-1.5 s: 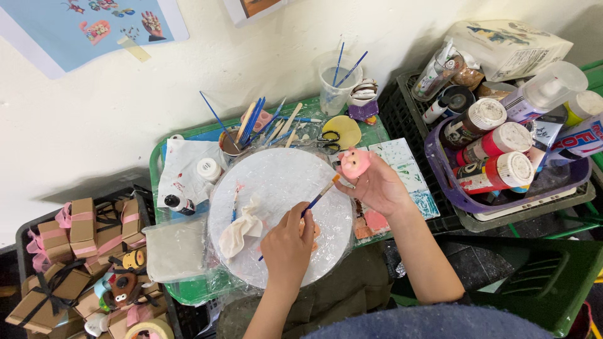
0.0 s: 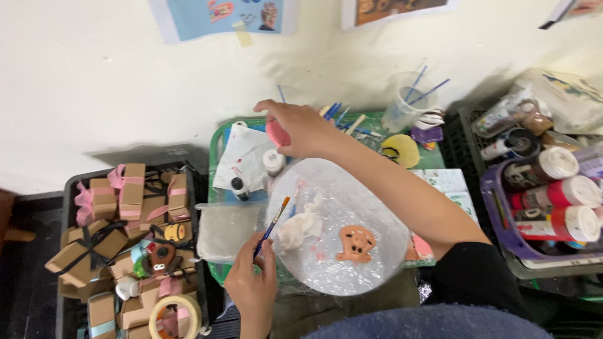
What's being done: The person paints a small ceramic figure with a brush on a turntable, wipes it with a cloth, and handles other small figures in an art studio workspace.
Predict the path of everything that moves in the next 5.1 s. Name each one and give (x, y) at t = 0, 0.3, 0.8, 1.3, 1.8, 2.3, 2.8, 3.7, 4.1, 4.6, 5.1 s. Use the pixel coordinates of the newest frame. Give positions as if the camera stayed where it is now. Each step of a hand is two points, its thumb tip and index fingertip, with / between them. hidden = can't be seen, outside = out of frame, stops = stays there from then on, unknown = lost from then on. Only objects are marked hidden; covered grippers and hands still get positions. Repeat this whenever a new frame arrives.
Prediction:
pink ceramic figure: (278, 133) (250, 143) (249, 152) stops
dark blue paintbrush with orange bristles: (268, 232) (248, 238) (242, 236) (241, 236) (242, 234) (256, 227) (260, 228) (265, 223) (262, 242) stops
crumpled white cloth: (300, 227) (300, 227) (300, 227) (300, 227) (300, 227) (300, 227) (298, 230) (348, 193) (364, 228) (388, 258) (390, 199)
left hand: (267, 243)/(260, 236) (244, 249)/(238, 242) (240, 245)/(233, 238) (239, 246)/(232, 239) (241, 244)/(234, 238) (256, 235)/(249, 232) (261, 231)/(255, 228) (264, 237)/(252, 229) (358, 247)/(353, 227) (390, 258)/(392, 250) (325, 263)/(325, 256)
right hand: (279, 152)/(258, 109) (254, 159)/(231, 124) (256, 164)/(234, 139) (259, 170)/(231, 134) (392, 197)/(297, 171) (341, 221)/(309, 187) (316, 223)/(303, 217) (368, 194)/(367, 185) (379, 236)/(380, 225) (385, 260)/(387, 242) (397, 201)/(395, 192)

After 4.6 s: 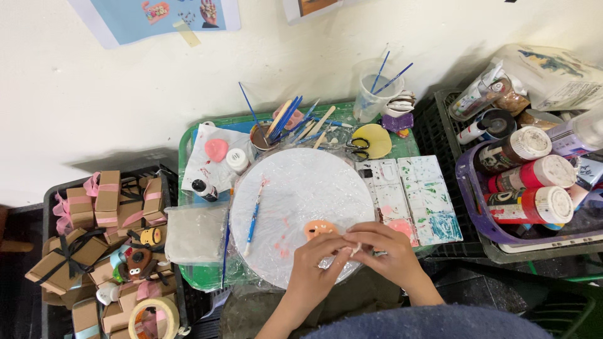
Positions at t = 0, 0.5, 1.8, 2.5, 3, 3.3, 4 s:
crumpled white cloth: (351, 249) (353, 189) (332, 195) stops
peach ceramic animal face figure: (320, 234) (320, 234) (327, 242) (287, 252) (157, 170) (192, 163) (113, 274)
left hand: (349, 250)/(351, 241) (285, 259)/(283, 251) (336, 261)/(316, 225) (304, 264)/(278, 220) (178, 181)/(150, 155) (205, 175)/(187, 151) (139, 274)/(84, 262)
right hand: (351, 251)/(352, 233) (360, 191)/(357, 182) (340, 250)/(342, 222) (334, 252)/(330, 226) (331, 240)/(328, 221) (331, 239)/(329, 220) (251, 326)/(235, 309)

